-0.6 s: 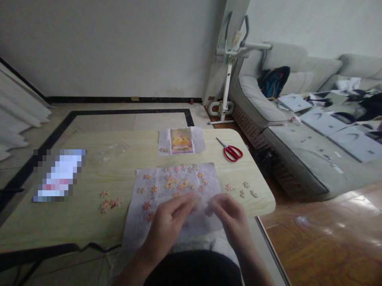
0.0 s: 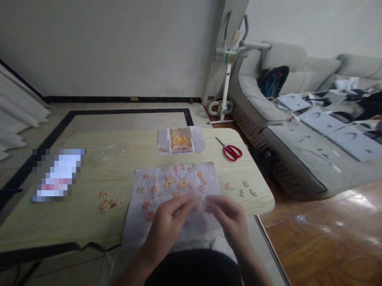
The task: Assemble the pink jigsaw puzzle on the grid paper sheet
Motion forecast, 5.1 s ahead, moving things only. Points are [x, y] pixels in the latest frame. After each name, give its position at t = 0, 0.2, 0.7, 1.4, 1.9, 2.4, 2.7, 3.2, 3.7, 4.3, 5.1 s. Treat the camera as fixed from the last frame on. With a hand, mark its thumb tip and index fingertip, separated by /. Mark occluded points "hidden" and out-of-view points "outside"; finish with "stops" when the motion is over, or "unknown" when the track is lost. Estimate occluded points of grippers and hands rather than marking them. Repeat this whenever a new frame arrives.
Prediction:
pale jigsaw piece: [203, 204] [202, 205] [203, 205] [201, 205] [221, 203] [236, 203] [244, 202] stops
pale jigsaw piece: [253, 192] [253, 192] [253, 192] [253, 192] [253, 192] [253, 192] [253, 191] [258, 195] [263, 213] [202, 206] [198, 206]
right hand: [208, 205]/[207, 202] [207, 205]/[204, 203] [205, 204]/[206, 205] [204, 204]/[202, 202] [212, 203]/[211, 199] [247, 201]/[245, 199] [253, 195]/[251, 191] [261, 205]/[255, 195] [261, 216]/[256, 213] [204, 205]/[205, 206] [202, 208]/[200, 200]

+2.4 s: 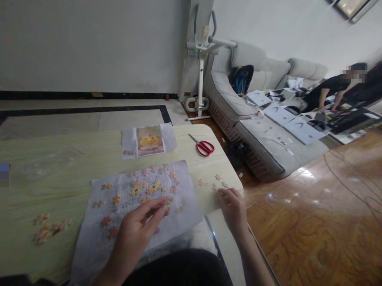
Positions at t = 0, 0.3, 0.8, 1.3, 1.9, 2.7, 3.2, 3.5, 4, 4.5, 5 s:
pale jigsaw piece: [208, 198] [216, 196] stops
pale jigsaw piece: [225, 185] [224, 183] [229, 187] [231, 204] [165, 212] [161, 213] [166, 215] [154, 219] [150, 212] [151, 219] [154, 220]
pink and cream jigsaw section: [168, 202] [168, 200] [168, 202] [169, 204] [165, 206] [160, 209] [160, 208] [157, 212] [153, 207] [154, 211] [156, 213]
left hand: [167, 205]/[168, 200] [166, 205]/[168, 200] [163, 208]/[166, 201] [166, 208]/[169, 201] [161, 211]/[166, 202] [158, 210]/[162, 202] [157, 211]/[161, 205] [154, 213]/[160, 206] [149, 209]/[152, 203] [152, 212]/[156, 205] [153, 215]/[156, 209]
right hand: [219, 194]/[217, 192] [224, 187]/[224, 183] [232, 195]/[227, 187] [230, 207]/[227, 205] [171, 208]/[173, 209] [169, 213]/[167, 203] [171, 212]/[174, 218] [160, 218]/[161, 222] [156, 213]/[161, 207] [157, 215]/[158, 217] [158, 218]/[157, 221]

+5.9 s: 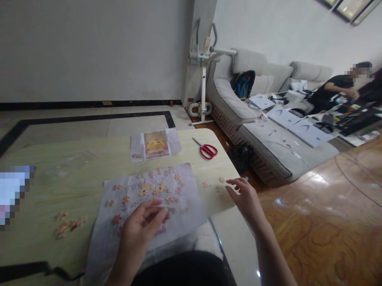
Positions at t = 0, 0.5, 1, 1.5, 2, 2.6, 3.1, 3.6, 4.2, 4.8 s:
pale jigsaw piece: [221, 180] [221, 181] [223, 182] [201, 188] [208, 183] [199, 188] [188, 191] [216, 172] stops
pink and cream jigsaw section: [168, 210] [158, 206] [154, 207] [153, 206] [150, 207] [140, 207] [142, 203] [147, 189] [165, 167] [168, 167]
left hand: [167, 208]/[160, 202] [161, 208]/[154, 202] [155, 210]/[150, 204] [153, 210]/[151, 203] [149, 212]/[148, 206] [139, 210]/[138, 208] [140, 205]/[139, 202] [147, 191]/[146, 189] [162, 167]/[165, 165] [163, 167]/[166, 164]
right hand: [226, 185]/[225, 183] [222, 181]/[222, 181] [222, 181]/[224, 182] [201, 187]/[203, 188] [206, 183]/[207, 181] [201, 185]/[203, 185] [187, 187]/[190, 182] [214, 173]/[214, 173] [193, 168]/[188, 165] [175, 169]/[172, 169]

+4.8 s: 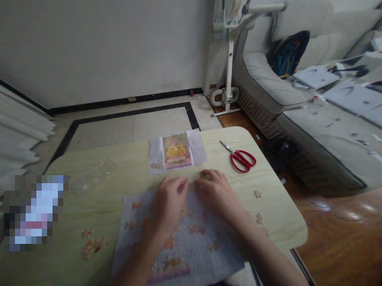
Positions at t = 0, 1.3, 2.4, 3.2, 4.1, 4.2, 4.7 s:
pink and cream jigsaw section: [191, 183] [191, 183] [183, 184] hidden hidden hidden hidden
left hand: [185, 183]/[188, 179] [186, 184]/[189, 187] [178, 183]/[179, 183] [182, 184]/[182, 181] [184, 187]/[184, 190] stops

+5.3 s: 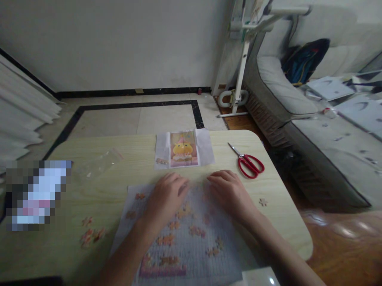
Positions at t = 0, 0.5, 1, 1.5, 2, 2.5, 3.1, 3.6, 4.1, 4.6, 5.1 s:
left hand: [187, 186]/[189, 185] [185, 185]/[188, 187] [166, 216]/[175, 212] [168, 188]/[173, 184] [174, 187]/[180, 181] [172, 186]/[178, 181] [168, 185]/[176, 179] [168, 183]/[170, 187] [174, 191]/[177, 194] [172, 194]/[177, 198] [165, 192]/[171, 193]
right hand: [213, 185]/[205, 181] [240, 183]/[235, 178] [221, 192]/[215, 185] [218, 194]/[210, 187] [220, 195]/[212, 190] [220, 195]/[212, 189] [221, 194]/[213, 189] [221, 194]/[213, 189] [220, 193]/[212, 188] [221, 193]/[213, 188] [245, 197]/[239, 185]

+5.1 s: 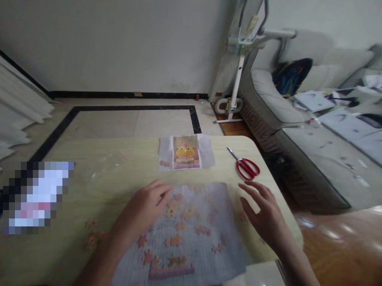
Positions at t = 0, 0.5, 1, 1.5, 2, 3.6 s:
left hand: [169, 193]/[173, 194] [166, 206]/[170, 199] [155, 217]/[161, 209] [154, 224]/[162, 213] [126, 243]/[137, 217] unknown
right hand: [242, 197]/[238, 185] [263, 206]/[258, 199] [262, 206]/[263, 206] [262, 208]/[262, 208] [266, 234]/[263, 225] [226, 206]/[220, 204]

